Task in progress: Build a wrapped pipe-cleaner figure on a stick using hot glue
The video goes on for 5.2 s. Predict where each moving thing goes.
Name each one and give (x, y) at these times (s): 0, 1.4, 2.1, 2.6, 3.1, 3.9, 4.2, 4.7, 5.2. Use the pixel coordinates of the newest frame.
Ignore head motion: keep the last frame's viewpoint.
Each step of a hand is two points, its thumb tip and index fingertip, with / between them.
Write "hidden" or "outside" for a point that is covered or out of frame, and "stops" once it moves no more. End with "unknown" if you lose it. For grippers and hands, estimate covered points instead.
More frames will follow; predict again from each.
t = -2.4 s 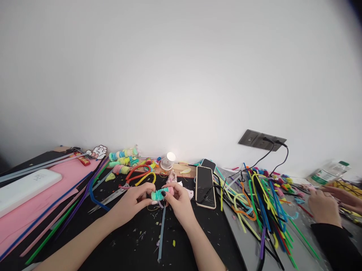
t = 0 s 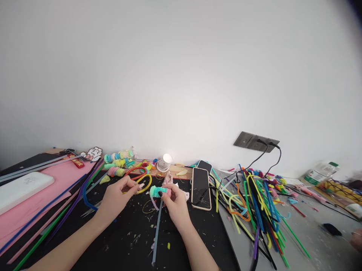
teal and pink wrapped pipe-cleaner figure: (159, 192) (160, 195) (158, 196) (158, 197) (161, 194) (167, 189) (165, 188) (163, 190) (159, 192)
long straight blue pipe cleaner: (47, 209) (47, 209) (47, 209) (47, 209) (75, 157) (123, 212) (114, 221) stops
left hand: (142, 185)/(133, 192) (142, 182)/(141, 182) (137, 177)/(138, 178) unknown
right hand: (162, 195)/(161, 189) (163, 196)/(161, 188) (162, 197)/(159, 189) (161, 197)/(159, 190) (164, 194)/(162, 187) (173, 185)/(172, 184) (169, 186)/(170, 184) (165, 188)/(169, 187) (163, 191)/(165, 190)

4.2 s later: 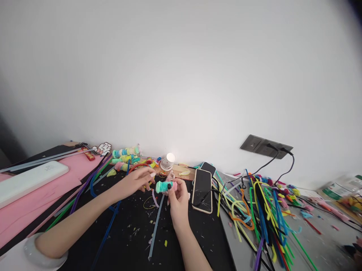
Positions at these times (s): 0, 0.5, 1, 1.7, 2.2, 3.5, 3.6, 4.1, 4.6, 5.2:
teal and pink wrapped pipe-cleaner figure: (165, 186) (163, 187) (159, 189) (146, 171) (148, 176) (149, 179) (149, 178) (149, 180) (145, 173) (157, 186)
pink hot glue gun: (171, 178) (171, 178) (171, 178) (171, 186) hidden (166, 185) (167, 186) (164, 185) (172, 180) (165, 179)
left hand: (155, 173)/(156, 176) (158, 190)/(157, 185) (156, 191)/(155, 183) (143, 173)/(140, 168) (147, 178)/(144, 173) (147, 182)/(146, 175) (147, 182)/(145, 176) (148, 182)/(147, 176) (144, 175)/(140, 171) (152, 187)/(150, 181)
right hand: (169, 184)/(171, 183) (165, 186)/(169, 186) (163, 189)/(165, 188) (176, 194)/(177, 182) unknown

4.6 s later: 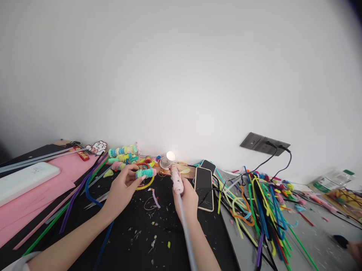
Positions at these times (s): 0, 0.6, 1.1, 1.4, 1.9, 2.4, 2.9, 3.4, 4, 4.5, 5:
teal and pink wrapped pipe-cleaner figure: (146, 173) (158, 186) (161, 188) (161, 189) (153, 178) (159, 187) (163, 189) (163, 189) (163, 190) (162, 190) (155, 179)
left hand: (145, 176)/(140, 171) (153, 188)/(151, 182) (155, 191)/(153, 187) (155, 192)/(153, 188) (149, 182)/(147, 179) (154, 190)/(151, 186) (156, 192)/(156, 186) (156, 192)/(156, 187) (156, 192)/(155, 187) (157, 193)/(155, 187) (152, 184)/(147, 179)
right hand: (176, 188)/(176, 178) (164, 195)/(164, 181) (164, 193)/(164, 185) (163, 193)/(164, 185) (176, 194)/(174, 178) (166, 194)/(166, 181) (167, 192)/(165, 186) (166, 192)/(165, 185) (167, 191)/(165, 184) (165, 192)/(165, 184) (178, 185)/(175, 193)

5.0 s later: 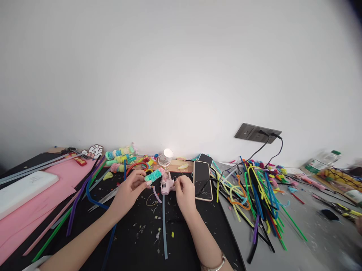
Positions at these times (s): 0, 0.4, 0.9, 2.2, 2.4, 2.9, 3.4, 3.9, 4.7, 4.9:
teal and pink wrapped pipe-cleaner figure: (154, 176) (149, 171) (145, 167) (149, 169) (149, 170) (148, 170) (148, 169) (136, 162) (130, 159) (131, 160)
pink hot glue gun: (167, 184) (168, 184) (176, 179) (169, 185) (169, 185) (169, 184) (169, 185) (170, 181) stops
long straight blue pipe cleaner: (114, 230) (114, 230) (114, 230) (114, 230) (114, 230) (114, 230) (114, 230) (114, 230) (129, 209) (140, 193)
left hand: (151, 181)/(146, 176) (146, 176)/(140, 173) (142, 171)/(136, 171) (146, 173)/(140, 172) (145, 173)/(140, 172) (144, 173)/(140, 173) (143, 172)/(140, 173) (132, 167)/(127, 168) (127, 164)/(121, 165) (128, 164)/(122, 166)
right hand: (177, 180)/(175, 187) (175, 192)/(172, 179) (172, 183)/(171, 180) (164, 189)/(164, 193) (164, 188)/(164, 193) (164, 188)/(160, 187) (165, 188)/(160, 186) (172, 186)/(173, 180) (131, 225)/(124, 228) (144, 206)/(133, 211)

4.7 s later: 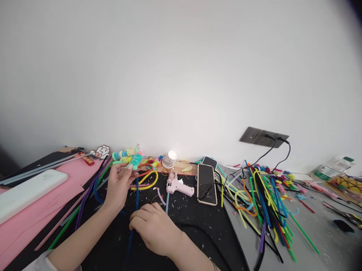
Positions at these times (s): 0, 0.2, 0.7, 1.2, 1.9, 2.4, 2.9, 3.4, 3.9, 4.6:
teal and pink wrapped pipe-cleaner figure: (136, 160) (137, 161) (148, 166) (166, 183) (164, 178) stops
long straight blue pipe cleaner: (136, 209) (149, 195) (192, 201) (188, 211) (194, 234) (193, 235) (193, 236) (194, 237) (195, 240) (171, 186)
left hand: (134, 165)/(128, 166) (134, 166)/(128, 166) (145, 170)/(139, 170) (163, 186)/(157, 184) (158, 180)/(153, 180) (158, 180)/(153, 180) (159, 182)/(156, 179) (161, 183)/(158, 179) (162, 185)/(156, 179) (162, 186)/(155, 180)
right hand: (136, 226)/(129, 229) (149, 207)/(139, 212) (201, 171)/(199, 170) (180, 177)/(178, 181) (170, 186)/(167, 193) (170, 186)/(165, 193) (170, 188)/(167, 194) (170, 188)/(170, 193) (170, 187)/(171, 196) (169, 187)/(172, 197)

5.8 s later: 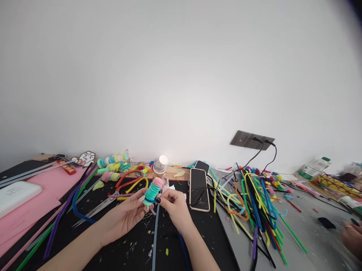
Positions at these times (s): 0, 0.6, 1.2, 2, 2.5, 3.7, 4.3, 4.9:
teal and pink wrapped pipe-cleaner figure: (153, 192) (152, 196) (153, 194) (161, 192) (163, 189) (159, 193) (158, 194) (157, 190)
long straight blue pipe cleaner: (182, 241) (179, 239) (181, 241) (178, 236) (179, 238) (152, 201) (152, 202) (154, 200)
left hand: (145, 198)/(149, 187) (144, 201)/(150, 192) (146, 200)/(151, 192) (152, 197)/(155, 196) (150, 199)/(145, 188) (151, 201)/(150, 195) (156, 202)/(150, 195) (155, 198)/(145, 198)
right hand: (155, 198)/(161, 205) (154, 202)/(159, 204) (152, 208)/(156, 197) (156, 202)/(161, 194) (159, 195)/(162, 190) (153, 202)/(158, 194) (152, 202)/(157, 194) (154, 198)/(157, 196)

